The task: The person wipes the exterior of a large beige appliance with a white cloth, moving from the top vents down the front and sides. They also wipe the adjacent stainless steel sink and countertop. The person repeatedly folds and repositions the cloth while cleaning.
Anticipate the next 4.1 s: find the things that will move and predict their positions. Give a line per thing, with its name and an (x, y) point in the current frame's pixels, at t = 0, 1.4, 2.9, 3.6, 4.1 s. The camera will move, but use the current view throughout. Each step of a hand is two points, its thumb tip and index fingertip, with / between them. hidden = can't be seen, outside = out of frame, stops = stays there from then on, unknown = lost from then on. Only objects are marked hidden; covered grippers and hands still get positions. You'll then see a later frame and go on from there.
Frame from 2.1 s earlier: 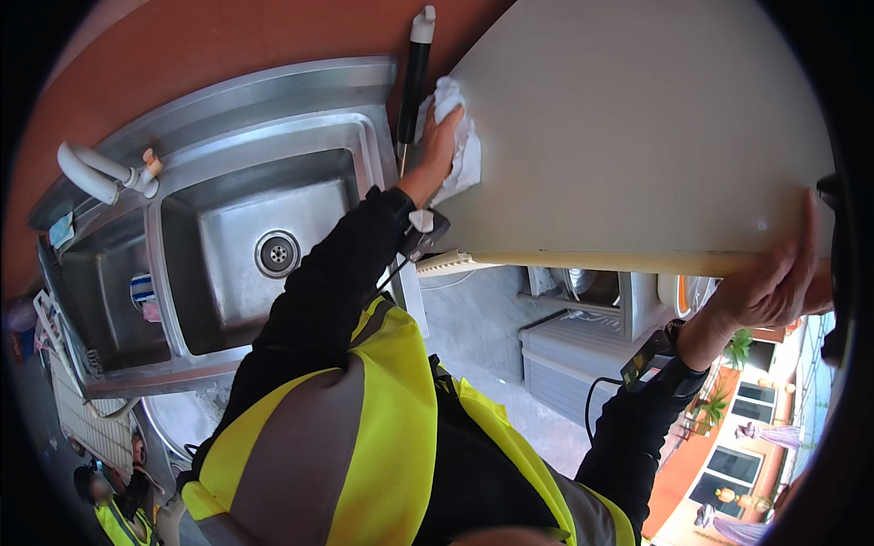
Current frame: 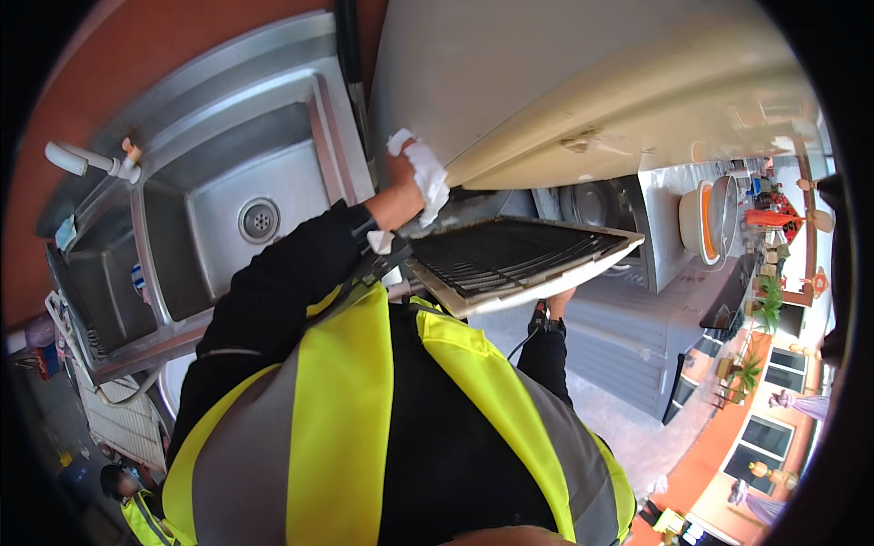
small white cloth: (423, 172) (424, 121) (417, 105) (427, 137) (397, 142)
beige louvered vent panel: (519, 262) (466, 211) (454, 210) stops
left hand: (411, 143)/(403, 154) (417, 97)/(417, 86) (433, 156)/(434, 137) (439, 163)/(446, 150) (394, 161)/(412, 148)
right hand: (571, 268)/(562, 257) (564, 180)/(582, 176) (527, 193)/(578, 177) (535, 188)/(575, 176) (541, 194)/(573, 178)

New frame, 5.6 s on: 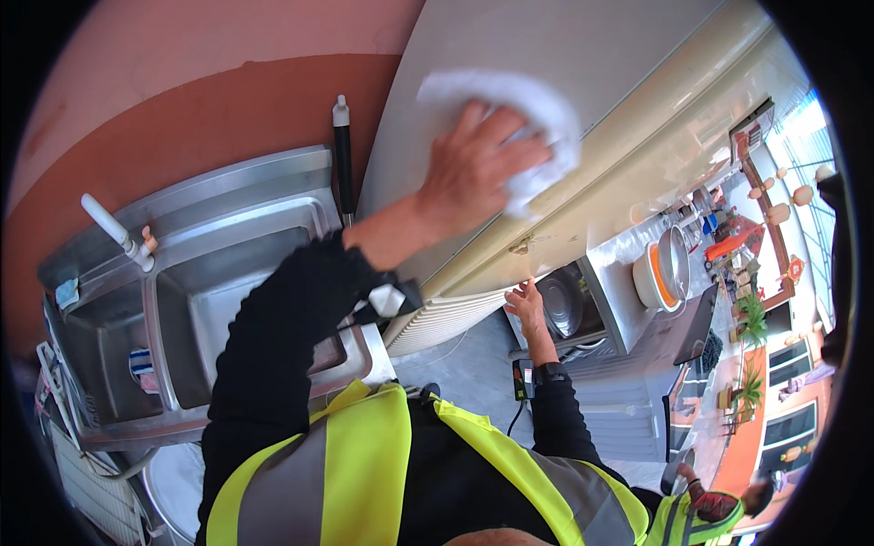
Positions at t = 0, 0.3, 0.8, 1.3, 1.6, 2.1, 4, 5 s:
small white cloth: (522, 126) (443, 216) (579, 117) (476, 201) (539, 111) (493, 172) (360, 211) outside
left hand: (506, 163)/(538, 155) (441, 241)/(464, 227) (567, 159)/(604, 157) (471, 229)/(500, 201) (530, 138)/(575, 107) (495, 197)/(526, 171) (358, 199)/(371, 203) (542, 8)/outside
right hand: (503, 295)/(519, 275) (499, 293)/(519, 276) (506, 297)/(529, 278) (495, 315)/(502, 298) (500, 333)/(504, 318) (496, 358)/(499, 346) (493, 419)/(496, 410) (493, 415)/(495, 406)

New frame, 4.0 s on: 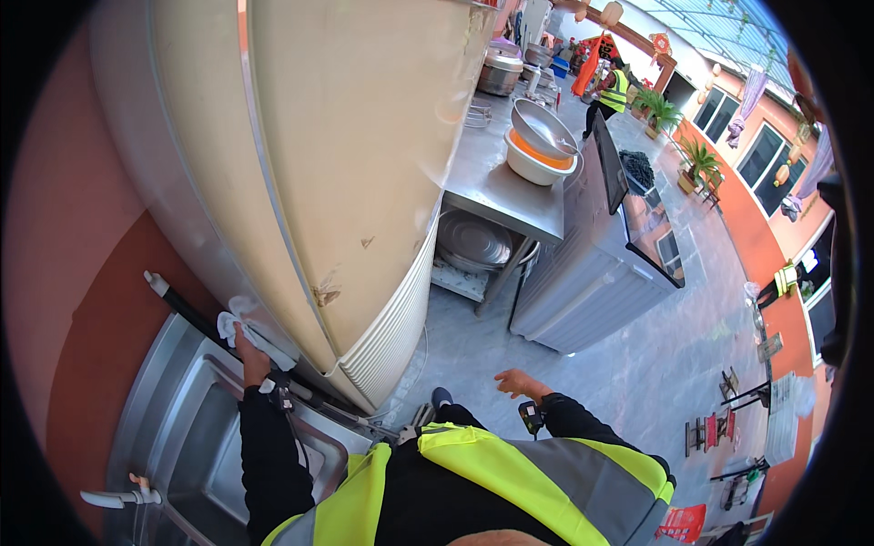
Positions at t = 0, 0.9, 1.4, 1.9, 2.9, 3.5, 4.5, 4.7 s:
small white cloth: (246, 328) (118, 108) (218, 242) (253, 261) hidden outside (190, 146) (238, 270)
left hand: (236, 321)/(248, 314) (128, 112)/(121, 90) (246, 255)/(205, 222) (287, 273)/(247, 245) unknown
right hand: (497, 389)/(494, 378) (495, 385)/(491, 375) (468, 366)/(460, 352) (281, 86)/outside (319, 57)/outside (318, 50)/outside (310, 165)/(271, 108) (333, 246)/(284, 218)

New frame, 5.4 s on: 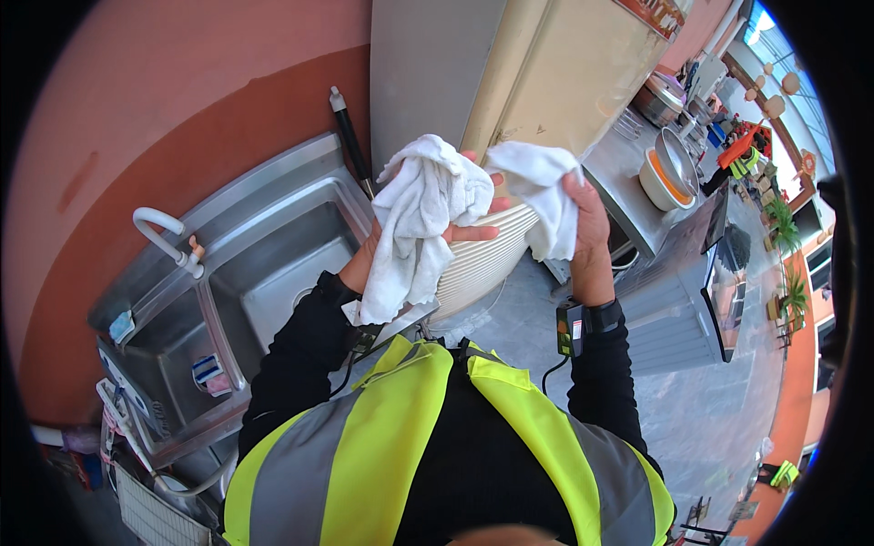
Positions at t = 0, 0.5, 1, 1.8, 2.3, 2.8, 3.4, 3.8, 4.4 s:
small white cloth: (421, 218) (440, 228) (441, 236) (430, 226) (426, 222) (412, 212) (459, 62) outside outside
larger bunched white cloth: (544, 191) (528, 209) (510, 228) (489, 250) (465, 281) (477, 268) (544, 22) (551, 32) (549, 41)
left hand: (418, 148)/(479, 158) (446, 219)/(448, 189) (459, 244)/(457, 222) (440, 214)/(446, 208) (447, 218)/(451, 215) (370, 189)/(421, 178) (503, 78)/(479, 48) outside outside
right hand: (567, 175)/(544, 161) (555, 178)/(528, 187) (480, 209)/(470, 192) (504, 226)/(487, 221) (462, 264)/(450, 228) (475, 251)/(461, 228) (542, 36)/outside (532, 44)/(544, 21) (524, 52)/(543, 29)

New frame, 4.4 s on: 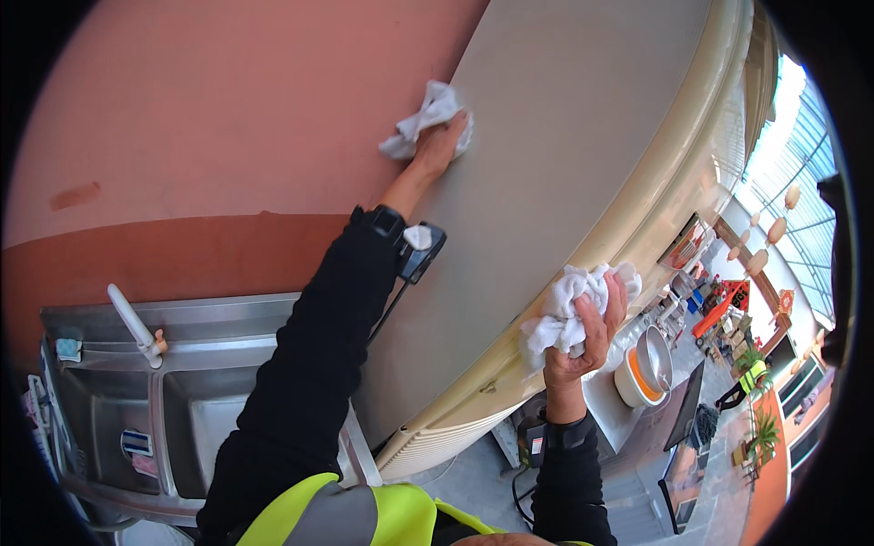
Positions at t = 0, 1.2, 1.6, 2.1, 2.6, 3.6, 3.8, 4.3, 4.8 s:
small white cloth: (429, 120) (373, 278) (361, 319) (361, 347) (368, 394) (453, 333) (429, 343) (391, 359) (366, 402)
larger bunched white cloth: (576, 311) (573, 333) (569, 350) (574, 360) (567, 356) (540, 356) (525, 357) (521, 356) (522, 351)
left hand: (466, 114)/(461, 109) (382, 271)/(388, 269) (359, 317)/(366, 323) (354, 345)/(363, 351) (370, 383)/(384, 390) (459, 332)/(461, 315) (484, 319)/(494, 293) (414, 378)/(414, 384) (371, 397)/(380, 405)
right hand: (547, 317)/(576, 296) (558, 365)/(607, 315) (549, 357)/(570, 330) (554, 364)/(576, 337) (550, 362)/(573, 336) (533, 353)/(559, 324) (518, 345)/(545, 316) (514, 354)/(534, 320) (505, 355)/(528, 331)

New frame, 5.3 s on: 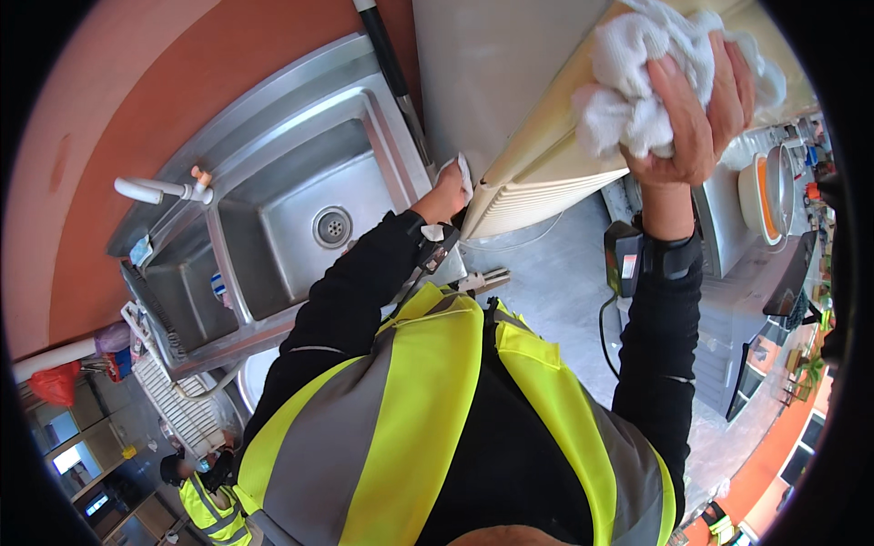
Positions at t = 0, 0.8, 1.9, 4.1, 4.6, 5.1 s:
small white cloth: (462, 175) (362, 223) (401, 264) outside (447, 42) (433, 58)
larger bunched white cloth: (655, 79) (612, 281) (410, 310) (388, 288) stops
left hand: (456, 155)/(469, 155) (324, 211)/(355, 188) (407, 277)/(432, 273) (382, 285)/(379, 272) (389, 291)/(386, 272) (389, 299)/(380, 282)
right hand: (612, 97)/(656, 51) (618, 271)/(615, 253) (413, 312)/(407, 275) (462, 14)/outside (478, 78)/(468, 68) (449, 64)/(446, 63)

